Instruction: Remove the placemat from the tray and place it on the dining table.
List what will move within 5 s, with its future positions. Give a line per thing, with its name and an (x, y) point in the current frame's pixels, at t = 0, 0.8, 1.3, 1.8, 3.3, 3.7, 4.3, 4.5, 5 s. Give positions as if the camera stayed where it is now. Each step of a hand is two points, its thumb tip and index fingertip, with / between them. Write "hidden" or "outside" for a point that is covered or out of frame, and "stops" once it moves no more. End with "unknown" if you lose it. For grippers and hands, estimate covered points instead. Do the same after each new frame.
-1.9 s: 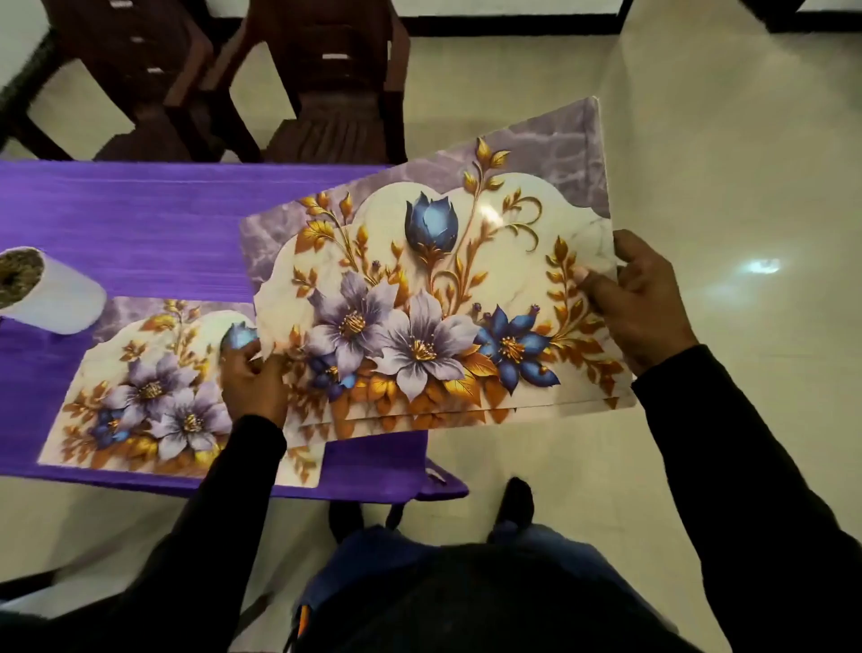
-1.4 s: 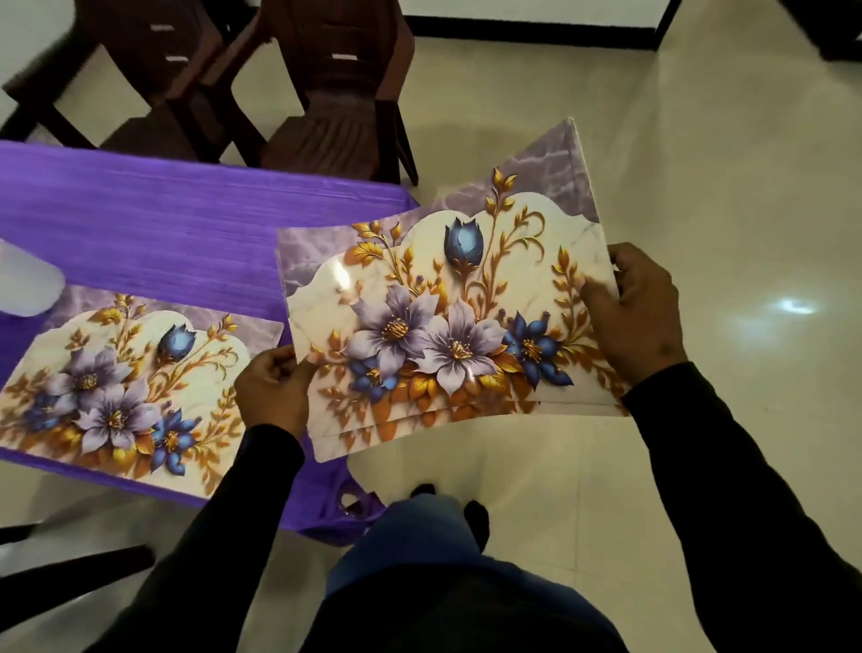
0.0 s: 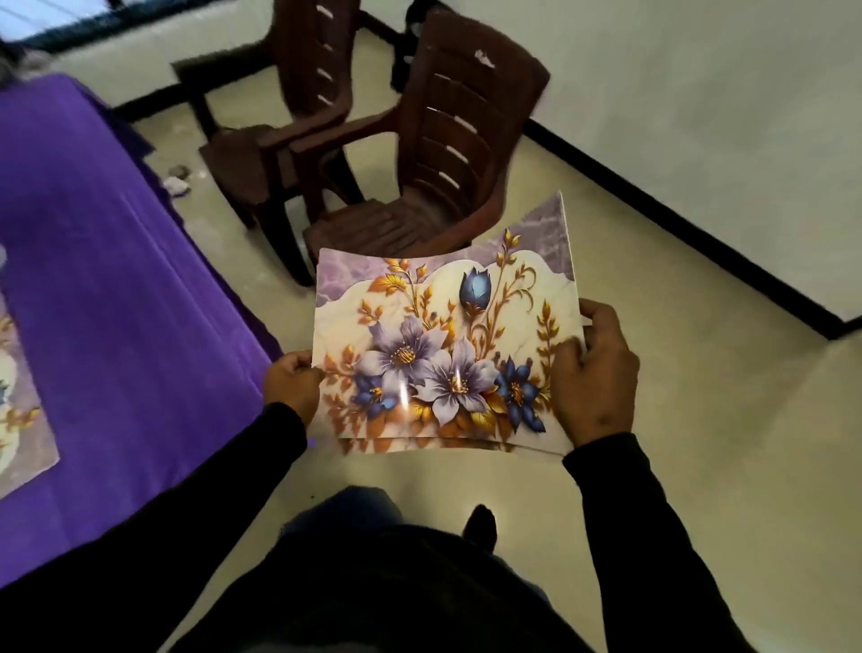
floral placemat: (447, 343) (199, 259) (136, 301) (132, 335) (136, 354) (130, 353) (111, 287) (115, 255) (92, 217)
left hand: (318, 377)/(326, 357) (188, 404)/(187, 403) (209, 411)/(187, 418) (214, 423)/(205, 437) (210, 434)/(211, 448) (176, 428)/(186, 444) (170, 367)/(152, 374) (182, 326)/(172, 340) (147, 287)/(148, 300)
right hand: (576, 332)/(575, 311) (253, 152)/(224, 135) (117, 209)/(87, 211) (107, 243)/(81, 252) (108, 272)/(86, 279) (112, 275)/(86, 281) (67, 208)/(53, 216) (61, 179)/(46, 183) (42, 142)/(25, 148)

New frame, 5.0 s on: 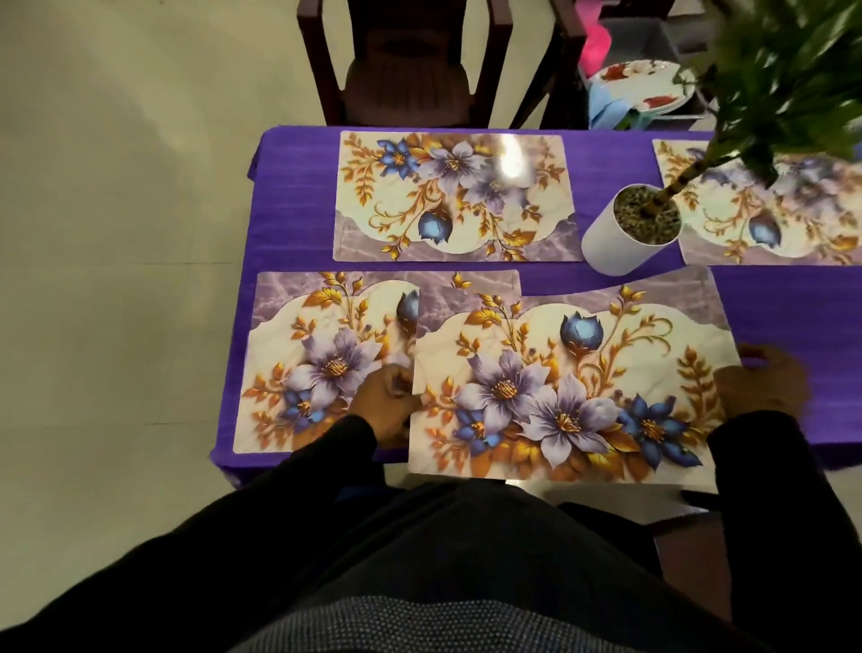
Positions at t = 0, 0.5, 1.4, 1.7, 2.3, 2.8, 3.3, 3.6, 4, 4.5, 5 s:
floral placemat: (568, 381) (669, 382) (785, 354) (758, 352) (743, 349) (745, 350) (741, 354) (741, 352) (736, 354) (727, 360) (731, 354)
left hand: (433, 395)/(416, 389) (541, 422)/(534, 415) (661, 386)/(667, 378) (664, 379)/(655, 371) (685, 398)/(666, 328) (692, 397)/(670, 327) (688, 397)/(666, 326) (690, 396)/(664, 324) (692, 396)/(664, 323) (687, 399)/(658, 325) (688, 400)/(659, 329)
right hand: (731, 376)/(733, 352) (825, 348)/(824, 328) outside outside (831, 394)/(855, 338) (831, 392)/(859, 337) (830, 389)/(856, 338) (825, 388)/(855, 337) (825, 385)/(854, 335) (829, 390)/(857, 333) (820, 384)/(853, 334)

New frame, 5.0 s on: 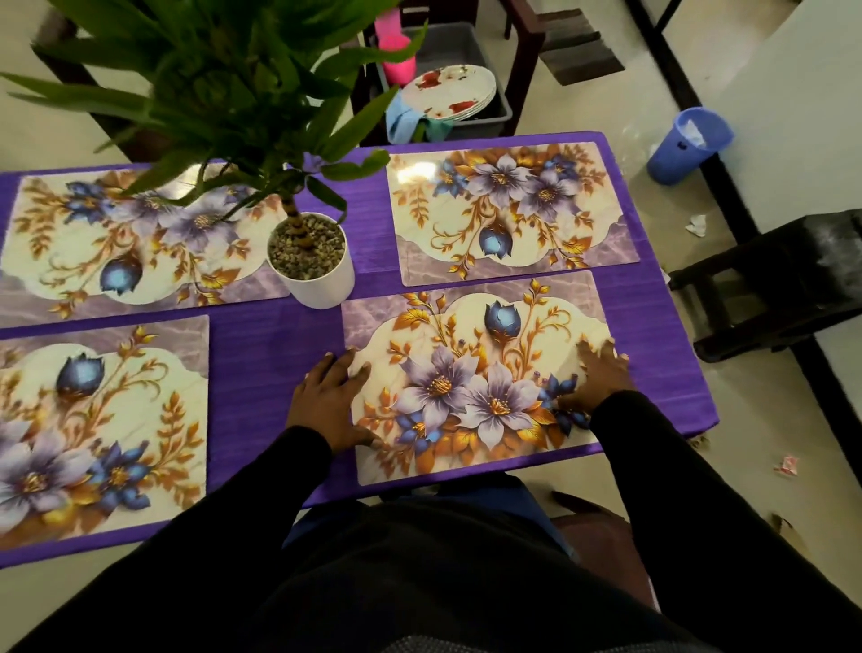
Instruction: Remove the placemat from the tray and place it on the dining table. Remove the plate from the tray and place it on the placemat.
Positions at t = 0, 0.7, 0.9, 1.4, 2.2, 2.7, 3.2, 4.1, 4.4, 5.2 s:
left hand: (382, 439)/(365, 361) (383, 438)/(364, 361) (382, 437)/(364, 361) (382, 437)/(364, 361) (397, 398)/(379, 353) (428, 399)/(404, 363) (476, 418)/(445, 381) (549, 375)/(522, 347) (647, 350)/(608, 326) (797, 295)/(763, 261)
right hand: (550, 396)/(586, 338) (552, 397)/(585, 338) (551, 398)/(586, 337) (553, 395)/(584, 339) (471, 390)/(487, 330) (557, 378)/(570, 322) (542, 361)/(533, 329) (591, 353)/(590, 316) (654, 326)/(649, 287) (839, 266)/(826, 247)

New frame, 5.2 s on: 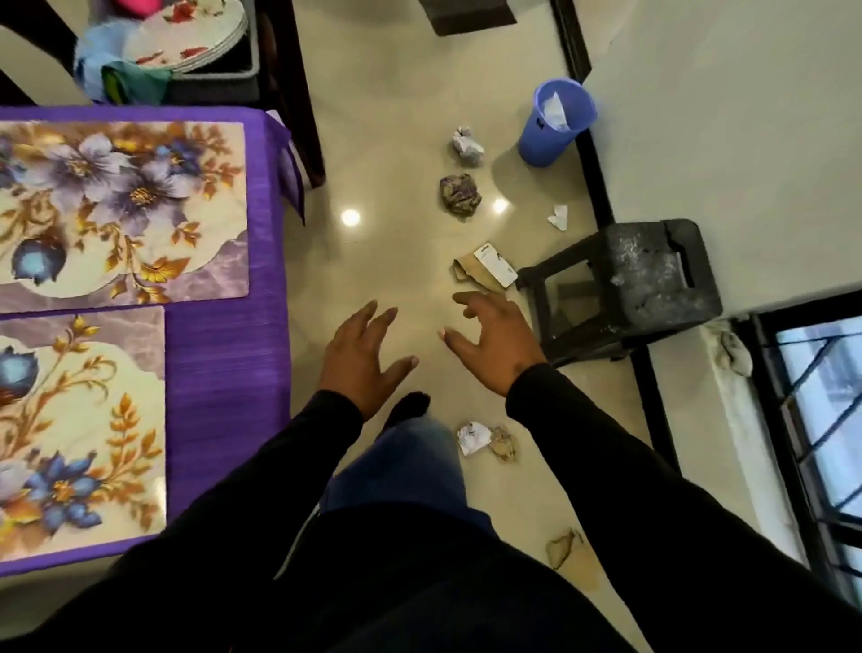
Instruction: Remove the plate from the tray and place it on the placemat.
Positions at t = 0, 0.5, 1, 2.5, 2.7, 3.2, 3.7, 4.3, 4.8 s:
stack of white rose-patterned plates: (185, 32) (185, 32) (185, 32) (186, 29) (189, 36) outside outside (161, 49) (110, 121)
left hand: (414, 355)/(391, 306) (410, 190)/(382, 161) (393, 20)/outside (200, 41)/(213, 56) (212, 48)/(206, 47) outside outside (229, 59)/(229, 80) (194, 117)/(224, 149)
right hand: (442, 327)/(455, 295) (439, 152)/(445, 135) outside outside outside/(215, 5) outside outside outside/(91, 2) outside

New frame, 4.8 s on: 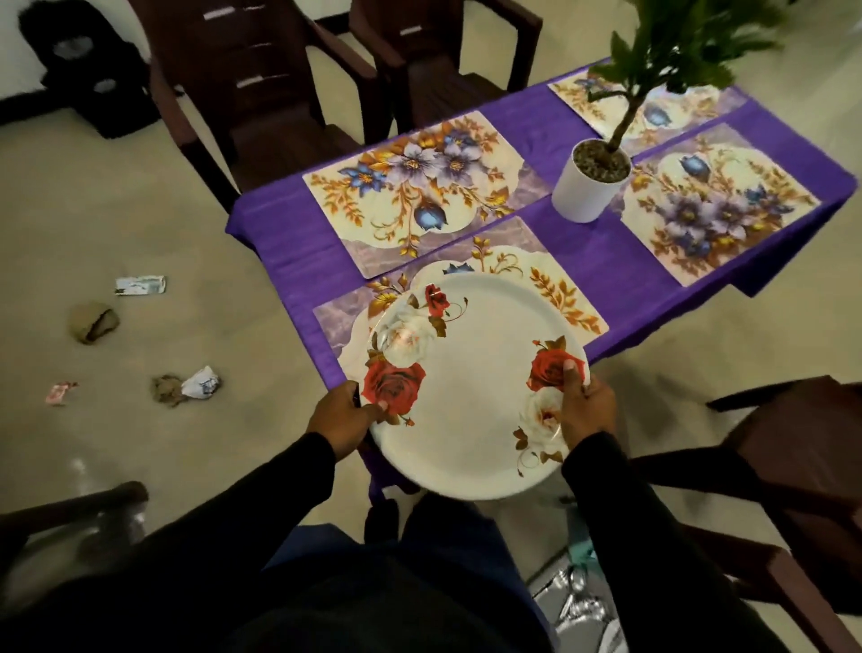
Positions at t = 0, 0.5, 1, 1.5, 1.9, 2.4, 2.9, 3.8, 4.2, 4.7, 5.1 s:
stack of white rose-patterned plates: (474, 385) (467, 320) (463, 320) (463, 322) (466, 320) (466, 319) (466, 318) (438, 318) (425, 331) (532, 290) (675, 258)
left hand: (388, 402)/(375, 407) (411, 387)/(388, 400) (404, 382)/(394, 391) (407, 382)/(397, 391) (400, 371)/(391, 385) (390, 368)/(373, 375) (392, 348)/(385, 367) (342, 339)/(349, 339) (328, 361)/(330, 358) (439, 309)/(444, 317) (599, 292)/(594, 319)
right hand: (572, 357)/(558, 373) (525, 270)/(527, 280) (512, 272)/(527, 290) (510, 277)/(525, 290) (511, 274)/(527, 274) (519, 283)/(527, 277) (523, 283)/(528, 282) (496, 264)/(497, 265) (479, 274)/(476, 269) (570, 239)/(569, 249) (663, 224)/(660, 239)

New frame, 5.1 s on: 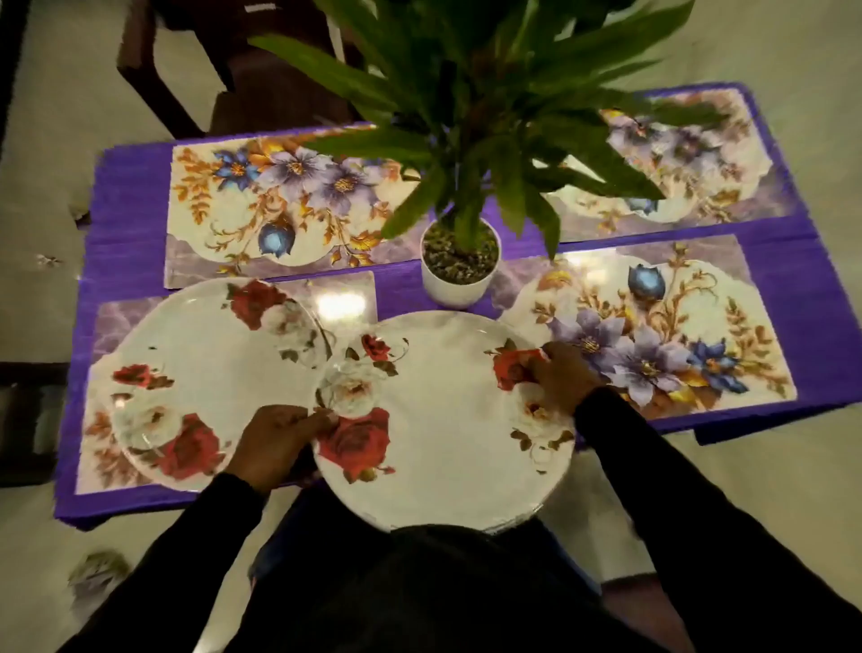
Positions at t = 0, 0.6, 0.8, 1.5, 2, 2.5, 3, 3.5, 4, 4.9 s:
stack of white rose-patterned plates: (444, 421) (593, 372) (619, 348) (636, 337) (635, 337) (638, 336) (634, 335) (655, 332) (730, 302) outside
left hand: (340, 420)/(312, 451) (524, 374)/(503, 373) (555, 354)/(528, 348) (566, 353)/(535, 343) (553, 346)/(532, 346) (559, 346)/(533, 344) (560, 344)/(529, 340) (562, 325)/(531, 334) (627, 276)/(617, 252) outside
right hand: (520, 354)/(527, 366) (702, 345)/(701, 349) (717, 324)/(716, 320) (717, 318)/(717, 306) (726, 313)/(722, 316) (728, 310)/(731, 310) (724, 315)/(726, 310) (744, 291)/(750, 295) (857, 283)/outside outside

